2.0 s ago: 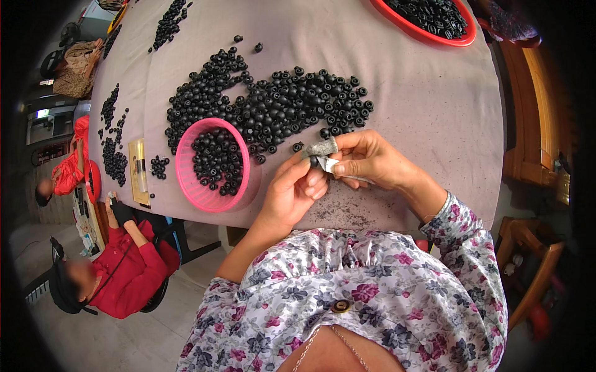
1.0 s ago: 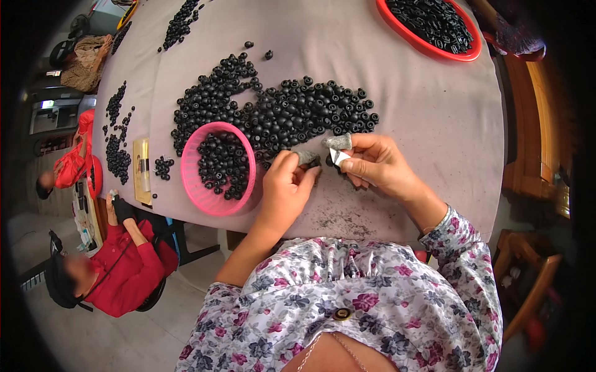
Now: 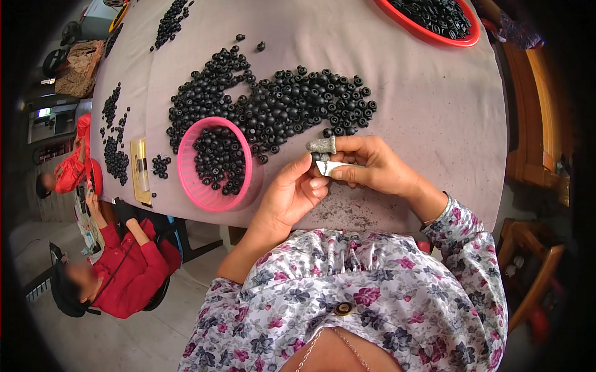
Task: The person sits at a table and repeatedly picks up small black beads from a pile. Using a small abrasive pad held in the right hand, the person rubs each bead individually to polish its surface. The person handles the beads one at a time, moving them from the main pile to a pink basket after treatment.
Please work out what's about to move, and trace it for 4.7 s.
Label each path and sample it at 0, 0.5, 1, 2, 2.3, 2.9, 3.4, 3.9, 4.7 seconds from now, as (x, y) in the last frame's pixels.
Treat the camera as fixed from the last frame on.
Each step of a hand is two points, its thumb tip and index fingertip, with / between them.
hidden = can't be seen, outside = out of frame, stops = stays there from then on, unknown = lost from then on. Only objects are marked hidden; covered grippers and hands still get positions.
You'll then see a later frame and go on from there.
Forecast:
small silver blade tool: (332, 168) (332, 170) (331, 171) (333, 166) (330, 174) (330, 173) (332, 169) (355, 150) (363, 130)
black bead: (317, 157) (316, 159) (316, 163) (315, 163) (315, 162) (315, 165) (319, 167) (230, 154) hidden
left hand: (302, 153)/(326, 150) (301, 157)/(321, 156) (303, 160)/(325, 160) (300, 159)/(317, 163) (300, 160)/(318, 162) (300, 161)/(316, 169) (306, 163)/(332, 162) (218, 153)/(248, 162) (324, 158)/(322, 148)
right hand: (332, 173)/(320, 160) (332, 174)/(321, 164) (334, 175)/(321, 167) (335, 170)/(323, 164) (334, 180)/(321, 168) (334, 180)/(320, 168) (335, 173)/(325, 170) (347, 141)/(332, 131) (360, 118)/(350, 113)

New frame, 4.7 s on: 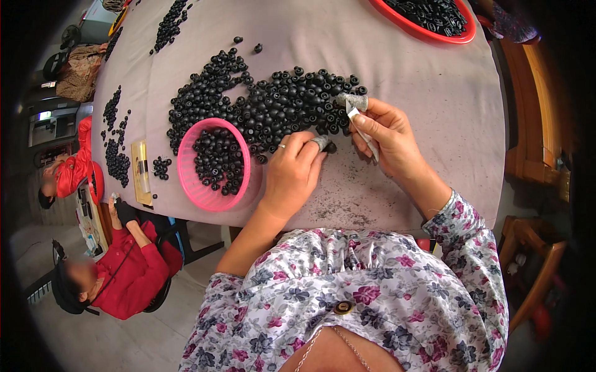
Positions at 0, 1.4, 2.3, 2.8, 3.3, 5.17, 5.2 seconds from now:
small silver blade tool: (359, 126) (380, 98) (362, 112) (366, 111) (354, 120) (330, 170) (330, 170)
black bead: (331, 148) hidden (316, 153) (317, 155) (316, 161) stops
left hand: (323, 156)/(320, 147) (331, 158)/(328, 152) (312, 159)/(307, 151) (314, 158)/(306, 154) (319, 167)/(308, 167) (301, 157)/(322, 158) (301, 158)/(322, 158)
right hand: (356, 115)/(346, 111) (377, 88)/(370, 86) (359, 107)/(351, 99) (363, 107)/(356, 97) (350, 124)/(341, 107) (330, 173)/(314, 160) (330, 173)/(314, 160)

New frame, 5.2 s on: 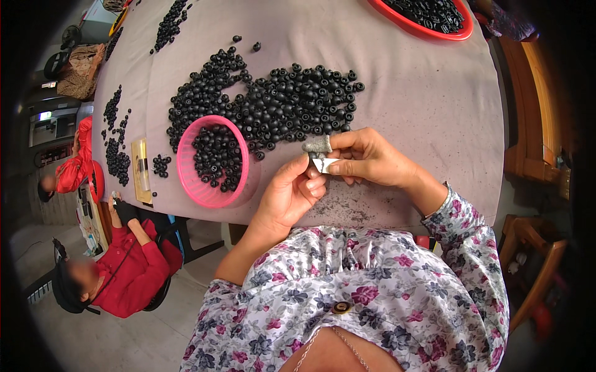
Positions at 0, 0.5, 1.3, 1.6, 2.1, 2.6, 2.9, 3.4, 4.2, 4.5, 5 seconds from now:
small silver blade tool: (329, 166) (330, 162) (343, 148) (353, 130) (351, 132) (348, 134) (329, 162) stops
black bead: hidden hidden hidden hidden (307, 143) (311, 142) (308, 147) (312, 150) (314, 155) stops
left hand: (300, 154)/(321, 155) (301, 157)/(320, 157) (218, 146)/(249, 149) (299, 142)/(295, 142) (301, 154)/(293, 148) (311, 149)/(302, 141) (297, 144)/(305, 148) (298, 146)/(316, 146) (301, 152)/(320, 154) stops
right hand: (329, 169)/(312, 156) (330, 166)/(316, 161) (338, 145)/(329, 143) (347, 119)/(336, 116) (346, 122)/(337, 124) (341, 131)/(330, 126) (330, 168)/(314, 146) (328, 167)/(316, 155) (329, 169)/(316, 160) stops

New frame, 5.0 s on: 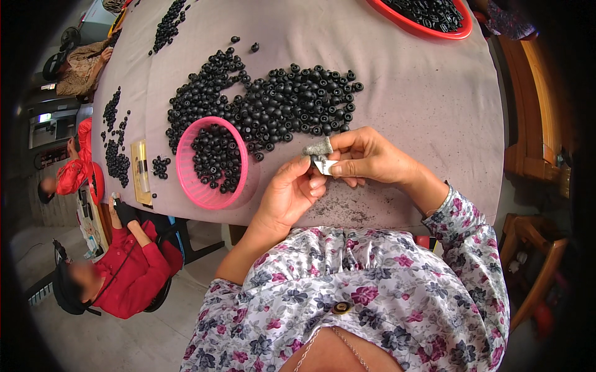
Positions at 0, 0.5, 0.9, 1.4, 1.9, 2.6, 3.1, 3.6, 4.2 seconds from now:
small silver blade tool: (329, 166) (330, 168) (332, 166) (328, 168) (330, 168) (342, 150) (342, 150) (344, 152) (330, 171)
black bead: hidden hidden hidden hidden hidden hidden (301, 147) (307, 148) (308, 157)
left hand: (303, 155)/(325, 154) (304, 158)/(320, 161) (302, 159)/(317, 163) (302, 157)/(320, 159) (302, 162)/(317, 164) (298, 154)/(287, 142) (300, 153)/(291, 147) (311, 151)/(301, 148) (292, 150)/(307, 159)
right hand: (331, 172)/(318, 163) (331, 171)/(319, 167) (330, 168)/(317, 164) (331, 174)/(318, 164) (330, 170)/(318, 163) (336, 146)/(324, 143) (336, 146)/(324, 143) (338, 147)/(330, 145) (333, 173)/(318, 160)

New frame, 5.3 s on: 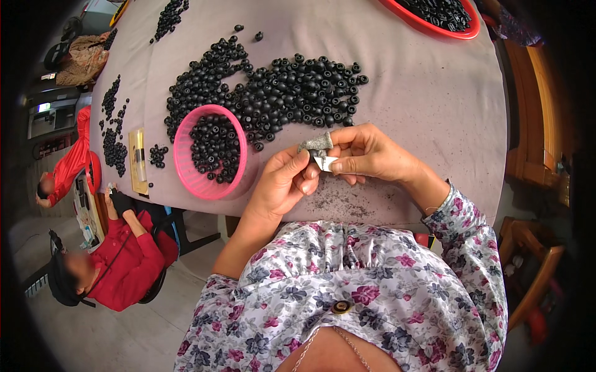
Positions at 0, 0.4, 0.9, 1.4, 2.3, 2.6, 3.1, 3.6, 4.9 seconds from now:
small silver blade tool: (328, 164) (330, 165) (340, 170) (345, 165) (349, 158) (351, 159) (351, 160) (350, 161) (347, 163)
pink plastic basket: (210, 152) (210, 152) (210, 152) (210, 152) (175, 186) (179, 242) (260, 217) (265, 210) (219, 167)
black bead: (313, 153) (312, 157) (310, 168) hidden hidden hidden hidden hidden hidden
left hand: (298, 150)/(314, 157) (299, 151)/(317, 154) (293, 164)/(310, 169) (218, 166)/(209, 160) (197, 214)/(172, 211) (202, 255)/(184, 257) (255, 220)/(257, 225) (263, 213)/(272, 218) (241, 197)/(215, 186)
right hand: (331, 168)/(317, 157) (329, 165)/(318, 162) (330, 166)/(315, 163) (335, 159)/(327, 157) (343, 152)/(334, 149) (344, 151)/(334, 148) (344, 153)/(338, 152) (345, 158)/(337, 153) (340, 161)/(332, 161)

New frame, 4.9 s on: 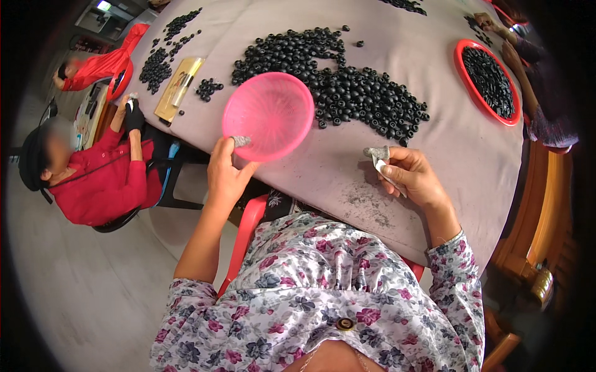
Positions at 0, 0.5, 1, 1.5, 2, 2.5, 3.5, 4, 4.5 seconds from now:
small silver blade tool: (385, 172) (386, 174) (383, 173) (383, 172) (381, 171) (388, 169) (357, 184) stops
pink plastic basket: (268, 116) (276, 99) stops
black bead: hidden hidden hidden hidden hidden hidden (338, 160) (346, 168) (344, 170)
left hand: (259, 162)/(240, 139) (289, 176)/(286, 160) (360, 127)/(345, 88) (368, 132)/(356, 90) (348, 149)/(347, 115) (322, 144)/(318, 138) (328, 151)/(337, 154) (339, 158)/(349, 160) (336, 163)/(346, 159)
right hand: (381, 167)/(372, 165) (381, 170)/(370, 165) (378, 169)/(369, 166) (378, 169)/(371, 168) (379, 167)/(368, 164) (386, 159)/(379, 161) (358, 191)/(349, 159) (358, 186)/(349, 175) (358, 189)/(350, 180)

